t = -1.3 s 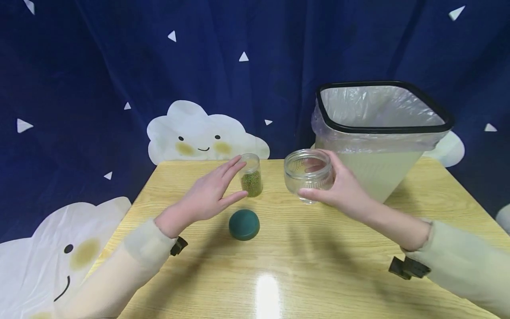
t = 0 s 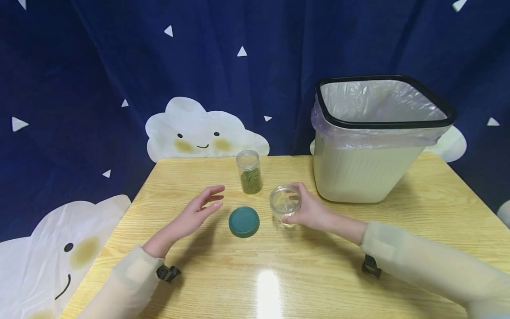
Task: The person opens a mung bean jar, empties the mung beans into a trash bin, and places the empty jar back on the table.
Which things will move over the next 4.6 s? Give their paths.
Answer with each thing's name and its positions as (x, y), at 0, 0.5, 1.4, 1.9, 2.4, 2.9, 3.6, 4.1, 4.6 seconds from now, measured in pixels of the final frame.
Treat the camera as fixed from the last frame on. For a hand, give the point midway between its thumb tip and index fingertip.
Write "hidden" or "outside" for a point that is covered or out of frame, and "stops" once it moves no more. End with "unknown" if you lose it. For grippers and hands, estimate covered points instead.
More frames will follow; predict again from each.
tall clear jar of mung beans: (249, 172) (249, 172) (249, 172) (249, 172) (249, 172) (250, 172) (252, 171) (260, 149) (274, 145)
left hand: (226, 194) (210, 187) (198, 166) (204, 152) (208, 147) (208, 147) (201, 148) (201, 145) (207, 135)
right hand: (287, 203) (288, 207) (283, 192) (281, 169) (265, 162) (250, 163) (251, 163) (263, 141) (274, 135)

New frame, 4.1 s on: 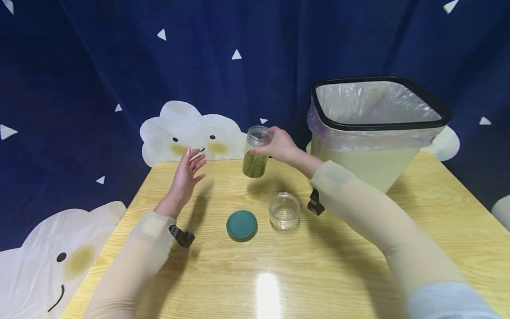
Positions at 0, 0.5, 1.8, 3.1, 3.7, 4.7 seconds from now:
tall clear jar of mung beans: (257, 152) (271, 148) (295, 164) (304, 163) stops
left hand: (197, 148) (203, 139) (234, 139) (248, 146) (246, 144) (262, 149)
right hand: (260, 144) (271, 137) (291, 147) (295, 155) (299, 162) (295, 165)

